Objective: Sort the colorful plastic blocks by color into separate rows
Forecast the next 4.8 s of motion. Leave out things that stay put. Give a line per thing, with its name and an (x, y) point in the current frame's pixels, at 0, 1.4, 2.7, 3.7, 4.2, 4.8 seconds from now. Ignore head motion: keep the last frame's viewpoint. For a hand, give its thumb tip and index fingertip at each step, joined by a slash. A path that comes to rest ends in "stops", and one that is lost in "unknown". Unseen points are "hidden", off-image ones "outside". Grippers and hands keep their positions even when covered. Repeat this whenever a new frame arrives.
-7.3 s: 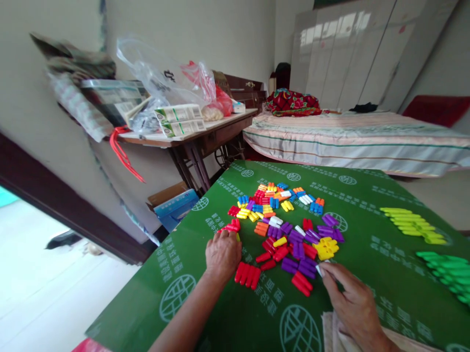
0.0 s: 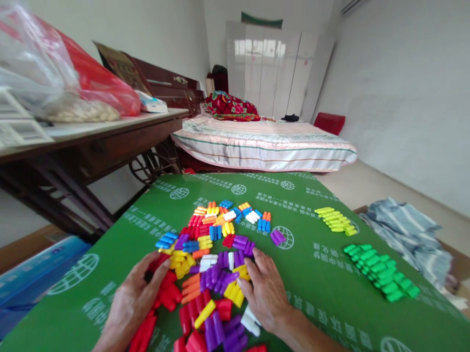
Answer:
purple three-peg block: (277, 237) (277, 237) (276, 239) (313, 191) (311, 188) (307, 192)
left hand: (168, 261)/(165, 256) (168, 231)/(164, 227) (176, 222)/(167, 221) stops
right hand: (240, 280)/(243, 260) (246, 286)/(247, 271) (286, 244)/(275, 247) (314, 195)/(316, 192) (310, 191)/(312, 188) (282, 206)/(282, 204)

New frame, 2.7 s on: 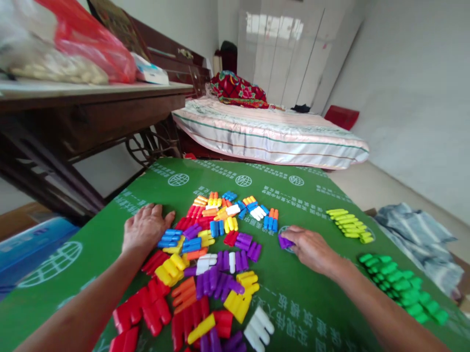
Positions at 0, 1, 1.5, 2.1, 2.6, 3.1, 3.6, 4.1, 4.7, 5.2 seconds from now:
purple three-peg block: (286, 241) (324, 189) (321, 185) (321, 189) stops
purple two-peg block: (254, 251) (254, 251) (254, 251) (254, 251) (254, 251) (255, 256) (258, 257) (258, 256) (328, 194) (327, 192)
right hand: (296, 246)/(283, 248) (325, 193)/(327, 190) (320, 188)/(323, 185) (292, 203)/(291, 200) (244, 246)/(249, 245) (247, 243)/(253, 244) (262, 265)/(260, 262) (260, 263)/(258, 259) (326, 196)/(330, 184) (326, 194)/(331, 184)

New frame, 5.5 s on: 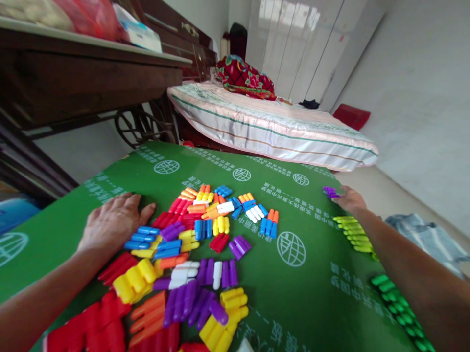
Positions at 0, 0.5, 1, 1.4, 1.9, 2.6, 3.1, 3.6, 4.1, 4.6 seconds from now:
purple single-peg block: (218, 312) (218, 312) (218, 312) (220, 317) (294, 244) (338, 201) (337, 199) (337, 201) stops
right hand: (332, 198)/(339, 188) (328, 197)/(328, 192) (247, 325)/(236, 320) (226, 333)/(231, 330) unknown

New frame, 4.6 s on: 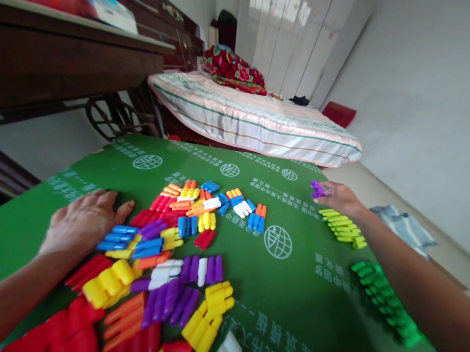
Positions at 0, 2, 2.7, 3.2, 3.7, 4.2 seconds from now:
purple two-peg block: (214, 269) (214, 269) (214, 269) (214, 280) (220, 277) (229, 274)

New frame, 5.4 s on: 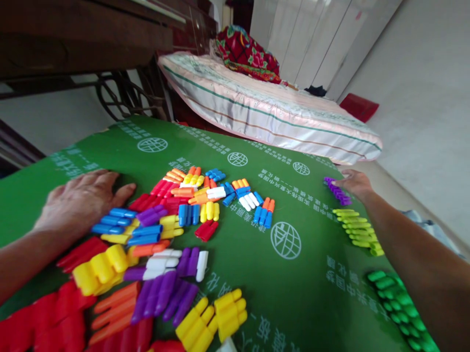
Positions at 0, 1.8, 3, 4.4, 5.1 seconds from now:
purple plastic block: (155, 297) (155, 297) (147, 300) (226, 268) (221, 271)
left hand: (132, 185)/(118, 177) (133, 187)/(119, 179) (131, 184)/(119, 179) (133, 195)/(124, 187) (135, 195)/(126, 187)
right hand: (331, 183)/(341, 174) (331, 177)/(332, 176) (153, 320)/(157, 313) (231, 284)/(230, 272) (222, 293)/(220, 279)

